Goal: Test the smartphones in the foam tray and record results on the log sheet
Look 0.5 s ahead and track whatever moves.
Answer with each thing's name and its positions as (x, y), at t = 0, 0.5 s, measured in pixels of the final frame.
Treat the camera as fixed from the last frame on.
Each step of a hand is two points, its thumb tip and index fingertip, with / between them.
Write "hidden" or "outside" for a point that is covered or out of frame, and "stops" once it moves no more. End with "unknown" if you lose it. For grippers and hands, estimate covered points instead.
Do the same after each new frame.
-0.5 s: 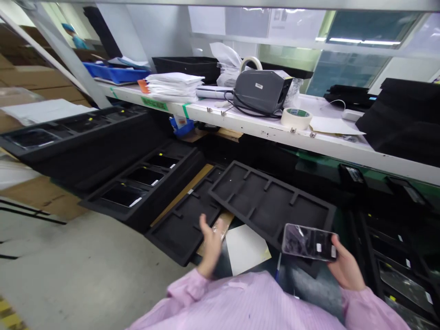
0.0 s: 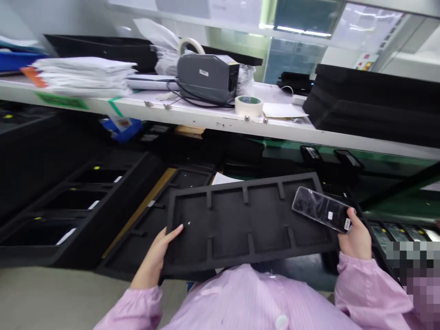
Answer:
black foam tray: (247, 223) (244, 233)
smartphone with white labels: (322, 210) (306, 214)
left hand: (186, 227)/(186, 224) (193, 237)/(195, 232)
right hand: (342, 210)/(338, 210) (318, 220)/(323, 220)

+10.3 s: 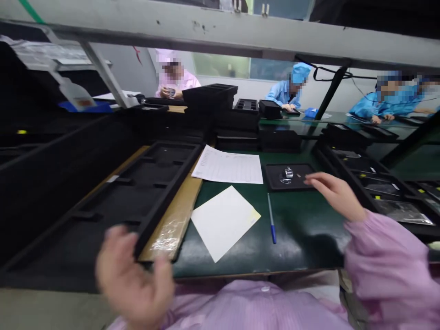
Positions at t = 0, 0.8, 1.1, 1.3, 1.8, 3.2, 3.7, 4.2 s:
pale sticker sheet with yellow corner: (224, 221) (231, 215) (231, 213) (231, 212) (231, 212) (111, 218) stops
printed log sheet: (228, 166) (228, 166) (228, 166) (228, 166) (228, 166) (238, 167) (228, 223) (248, 205)
blue ballpoint pen: (272, 218) (272, 218) (272, 218) (272, 218) (272, 218) (269, 211) (304, 221) (309, 205)
left hand: (164, 253)/(128, 232) (232, 246)/(228, 229) (236, 243)/(234, 230) (236, 242)/(236, 231) (229, 234)/(233, 233) (213, 158)/(213, 165) (188, 255)/(187, 225) (207, 260)/(203, 229)
right hand: (312, 180)/(306, 180) (328, 220)/(325, 208) (275, 222)/(270, 224) (266, 217)/(265, 215) (263, 205)/(262, 197) (274, 221)/(265, 217) (290, 225)/(298, 215) (296, 208)/(307, 200)

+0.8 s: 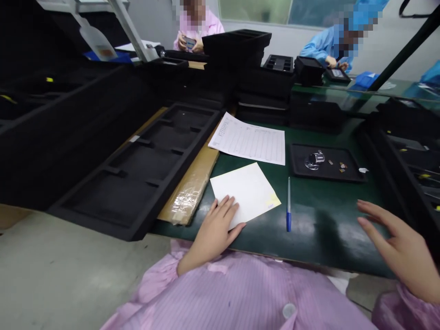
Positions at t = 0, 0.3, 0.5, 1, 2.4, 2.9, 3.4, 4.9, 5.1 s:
pale sticker sheet with yellow corner: (245, 193) (245, 191) (245, 190) (245, 190) (134, 175) stops
printed log sheet: (249, 142) (249, 142) (249, 142) (249, 142) (259, 143) (241, 204) (266, 187) (274, 190) (274, 190)
blue ballpoint pen: (289, 205) (289, 205) (289, 205) (289, 205) (287, 198) (333, 221) (343, 204) (279, 204) (279, 207)
left hand: (243, 224)/(240, 207) (247, 222)/(246, 208) (247, 221)/(248, 210) (241, 214)/(245, 213) (232, 128)/(231, 137) (198, 230)/(200, 198) (217, 235)/(216, 203) (251, 260)/(247, 222) (251, 258)/(246, 221)
right hand: (362, 225)/(359, 210) (294, 212)/(287, 212) (282, 202)/(281, 201) (283, 191)/(282, 182) (291, 209)/(281, 202) (312, 220)/(324, 210) (323, 203)/(339, 195) (245, 207)/(260, 217) (248, 207)/(260, 220)

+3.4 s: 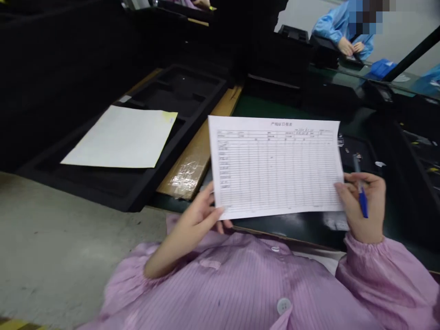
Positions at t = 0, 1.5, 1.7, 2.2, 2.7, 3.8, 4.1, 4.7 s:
blue ballpoint pen: (360, 186) (297, 181) (296, 184) stops
left hand: (224, 210)/(221, 178) (257, 237)/(253, 200) stops
right hand: (336, 185)/(353, 179) (252, 185)/(269, 196) (255, 186)/(268, 199) stops

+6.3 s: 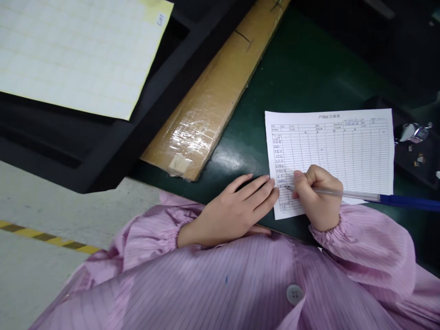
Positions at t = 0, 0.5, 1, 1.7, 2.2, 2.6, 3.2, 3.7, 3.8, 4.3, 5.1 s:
printed log sheet: (329, 160) (329, 160) (329, 160) (329, 160) (323, 164) (309, 164) (304, 164) (317, 169) (316, 169) (321, 171) (322, 170)
blue ballpoint pen: (371, 197) (370, 196) (375, 195) (373, 196) outside (410, 183) (416, 194) (370, 202) (370, 202) (377, 207) (412, 207)
left hand: (275, 235)/(277, 192) (276, 235)/(278, 192) (276, 235)/(277, 192) (277, 236)/(278, 192) (275, 238)/(272, 192) (254, 232)/(250, 184) (254, 207)/(250, 183) (253, 185)/(250, 158) (257, 176)/(245, 146) (256, 176)/(254, 146) (260, 207)/(266, 194)
right hand: (295, 173)/(309, 196) (295, 173)/(308, 195) (298, 173)/(311, 195) (298, 173)/(312, 196) outside/(428, 173) (346, 159)/(351, 180) (353, 161)/(355, 182) (358, 188)/(380, 170) (357, 190)/(381, 172) (367, 193)/(394, 175) (360, 169)/(347, 186)

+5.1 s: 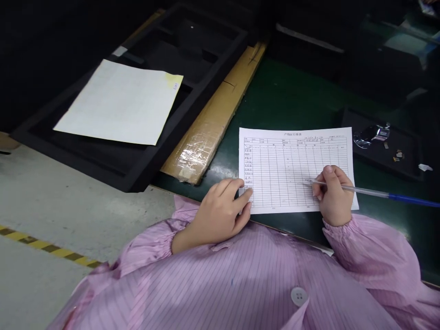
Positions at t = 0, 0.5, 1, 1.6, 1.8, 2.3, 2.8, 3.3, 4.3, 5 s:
printed log sheet: (297, 171) (297, 171) (297, 171) (297, 171) (297, 171) (297, 171) (297, 172) (300, 172) (288, 108) (291, 102)
blue ballpoint pen: (371, 192) (364, 191) (366, 192) (364, 191) (367, 192) (374, 195) (356, 191) (377, 190) (324, 165) (326, 124)
left hand: (247, 203)/(253, 193) (252, 205)/(256, 193) (252, 206)/(255, 193) (254, 205)/(256, 190) (254, 206)/(256, 191) (256, 205)/(255, 192) (248, 197)/(248, 176) (262, 191)/(255, 163) (272, 143)/(268, 123) (276, 145)/(269, 121)
right hand: (326, 166)/(323, 182) (307, 171)/(317, 191) (308, 171)/(318, 191) (307, 172)/(316, 191) (310, 172)/(319, 191) (318, 169)/(324, 189) (306, 170)/(315, 189) (338, 165)/(329, 183) (317, 147)/(316, 135) (326, 149)/(327, 124)

